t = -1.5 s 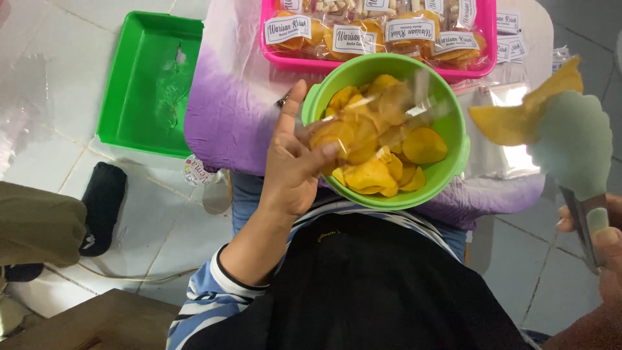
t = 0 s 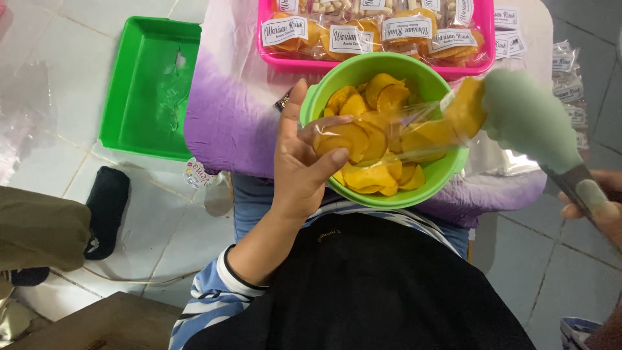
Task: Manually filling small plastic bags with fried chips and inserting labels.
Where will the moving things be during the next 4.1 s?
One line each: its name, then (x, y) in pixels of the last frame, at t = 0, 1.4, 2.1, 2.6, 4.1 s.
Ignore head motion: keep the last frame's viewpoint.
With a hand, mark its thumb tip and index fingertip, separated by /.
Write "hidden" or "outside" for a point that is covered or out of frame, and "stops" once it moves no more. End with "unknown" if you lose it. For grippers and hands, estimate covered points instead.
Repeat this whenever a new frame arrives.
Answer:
tongs with pale green tips: (562, 163) (538, 193) (523, 190) (497, 184) (511, 187)
clear plastic bag of chips: (379, 134) (378, 148) (381, 149) (376, 149) (387, 163)
bunch of yellow fried chips: (452, 119) (419, 154) (407, 154) (390, 154) hidden
left hand: (347, 158)/(302, 86) (345, 152)/(320, 93) (352, 154)/(333, 100) (361, 159)/(341, 103) (363, 174)/(365, 129)
right hand: (573, 195)/(570, 179) (579, 237)/(555, 204) (571, 223)/(550, 193) (556, 217)/(538, 185) (579, 220)/(573, 182)

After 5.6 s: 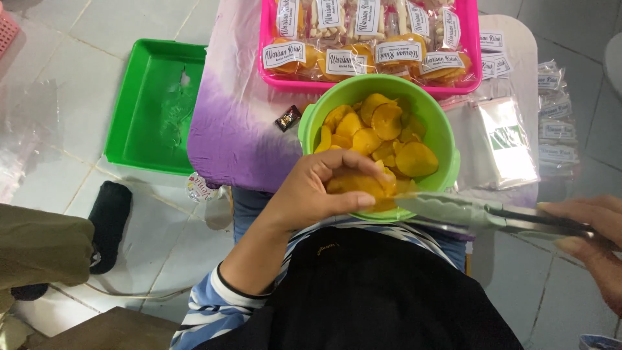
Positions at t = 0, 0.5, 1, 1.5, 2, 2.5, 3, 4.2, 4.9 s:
tongs with pale green tips: (496, 218) (501, 224) (541, 143) (517, 154) (525, 163) (515, 163) (498, 151) stops
clear plastic bag of chips: (379, 192) (375, 205) (351, 139) (361, 136) (366, 139) (367, 125) (369, 98) (370, 107) (369, 106)
white Warisan Kriuk paper label: hidden hidden hidden hidden hidden hidden hidden (491, 66) (519, 44)
left hand: (367, 204)/(373, 175) (370, 223)/(384, 202) (350, 166)/(347, 126) (359, 157)/(365, 130) (365, 152)/(363, 135) (358, 127)/(366, 103) (376, 126)/(371, 85) (375, 140)/(376, 95) (377, 138)/(373, 89)
right hand: (564, 240)/(550, 208) (559, 244)/(550, 206) (552, 182)/(576, 154) (491, 176)/(543, 160) (503, 181)/(565, 171) (500, 189)/(552, 166) (493, 162)/(539, 135) (491, 75)/(495, 66) (547, 33)/(545, 23)

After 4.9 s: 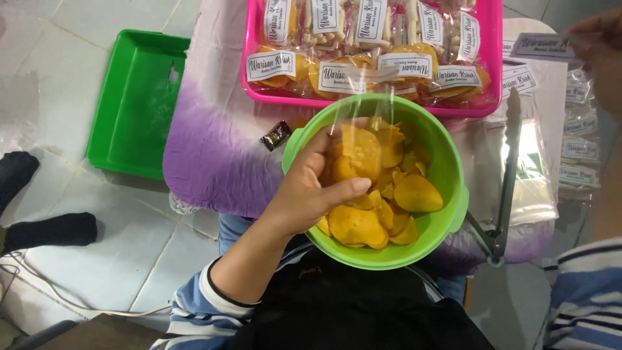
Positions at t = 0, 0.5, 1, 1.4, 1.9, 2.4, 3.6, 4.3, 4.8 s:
clear plastic bag of chips: (358, 148) (377, 157) (384, 173) (380, 177) (381, 179) (382, 180) (387, 182) (395, 177) (381, 176)
white Warisan Kriuk paper label: (546, 49) (489, 55) (405, 159) (410, 156) (414, 157) (409, 161) (412, 159) (435, 164) (433, 164)
left hand: (364, 188)/(364, 125) (374, 205)/(374, 134) (372, 215)/(376, 144) (365, 208)/(367, 136) (368, 209)/(376, 153) (370, 212)/(379, 176) (371, 210)/(385, 160) (369, 201)/(366, 134) (352, 205)/(346, 137)
right hand: (583, 38)/(582, 26) outside/(532, 13) (439, 126)/(431, 113) (445, 117)/(436, 111) (446, 118)/(446, 118) (437, 127)/(434, 123) (452, 127)/(447, 120) (469, 135)/(470, 129) (493, 143)/(489, 126)

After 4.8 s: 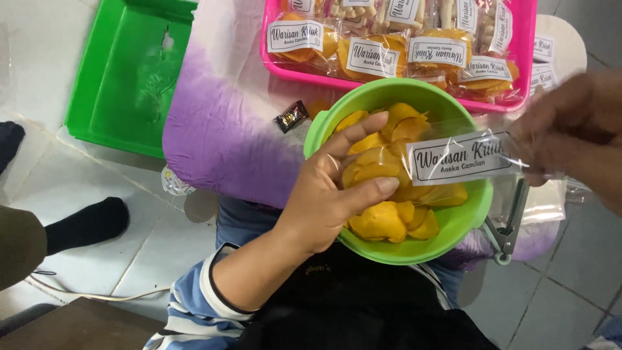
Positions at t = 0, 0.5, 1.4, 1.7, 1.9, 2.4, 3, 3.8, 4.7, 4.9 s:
clear plastic bag of chips: (413, 165) (420, 185) (422, 196) (423, 192) (422, 196) stops
white Warisan Kriuk paper label: (462, 158) (462, 196) (469, 208) (469, 203) (470, 209) (471, 216) (475, 217) (456, 210) (466, 208) (466, 209)
left hand: (389, 193)/(386, 120) (401, 210)/(397, 134) (405, 212)/(408, 153) (399, 198)/(407, 144) (403, 205)/(411, 144) (415, 220)/(419, 150) (413, 210)/(419, 160) (407, 189)/(424, 169) stops
right hand: (529, 142)/(529, 124) (567, 228)/(490, 215) (570, 237)/(472, 221) (578, 235)/(485, 217) (558, 239)/(462, 229) (520, 258)/(455, 227) (543, 268)/(463, 227) (525, 262)/(467, 216) (483, 262)/(461, 216) (515, 265)/(479, 218)

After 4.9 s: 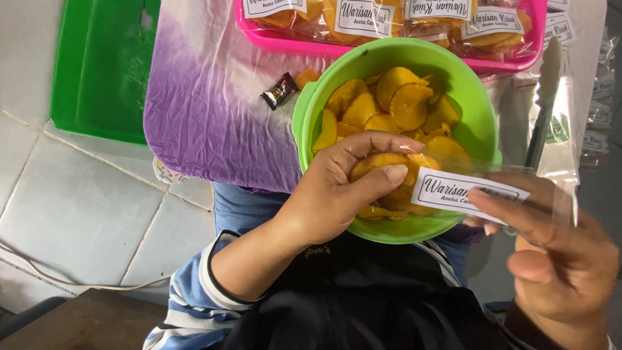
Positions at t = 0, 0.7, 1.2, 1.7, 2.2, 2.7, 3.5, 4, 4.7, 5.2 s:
clear plastic bag of chips: (420, 183) (426, 164) (434, 155) (437, 157) (442, 152) (449, 152) (442, 157) (446, 155) (448, 177) (440, 188)
white Warisan Kriuk paper label: (466, 193) (470, 175) (474, 157) (470, 165) (455, 163) (459, 163) (447, 170) (440, 169) (451, 195) (446, 197)
left hand: (397, 176)/(414, 152) (398, 160)/(419, 128) (416, 163)/(424, 120) (417, 161)/(431, 130) (414, 146)/(431, 119) (423, 155)/(437, 124) (416, 159)/(420, 121) (407, 127)/(434, 115) (422, 187)/(413, 163) (430, 201)/(436, 185)
right hand: (523, 257)/(482, 201) (555, 204)/(493, 180) (520, 210)/(476, 169) (513, 201)/(477, 169) (553, 203)/(486, 179) (569, 206)/(479, 176) (509, 220)/(482, 178) (516, 211)/(482, 179) (518, 211)/(506, 185) (489, 227)/(481, 199)

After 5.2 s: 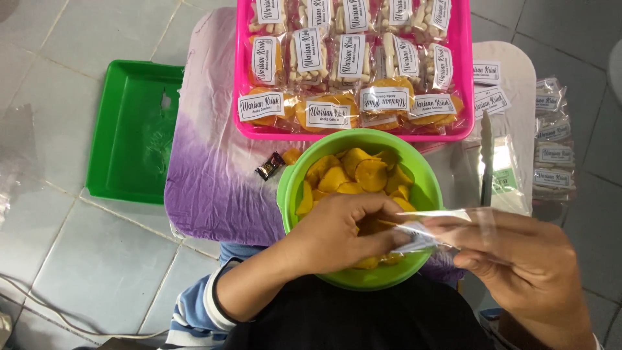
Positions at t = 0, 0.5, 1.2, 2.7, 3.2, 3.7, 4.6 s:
clear plastic bag of chips: (408, 229) (411, 239) (395, 215) (409, 222) (408, 219) (417, 230) (396, 203)
white Warisan Kriuk paper label: (414, 237) (408, 247) (393, 226) hidden hidden hidden hidden
left hand: (399, 241)/(405, 227) (405, 253)/(414, 233) (381, 210)/(398, 205) (401, 206)/(406, 206) (394, 197)/(405, 189) (383, 198)/(410, 181) (388, 197)/(382, 137)
right hand: (449, 263)/(443, 238) (446, 261)/(436, 246) (506, 227)/(516, 196) (444, 218)/(442, 192) (439, 216)/(441, 195) (445, 217)/(442, 211) (371, 240)/(405, 196)

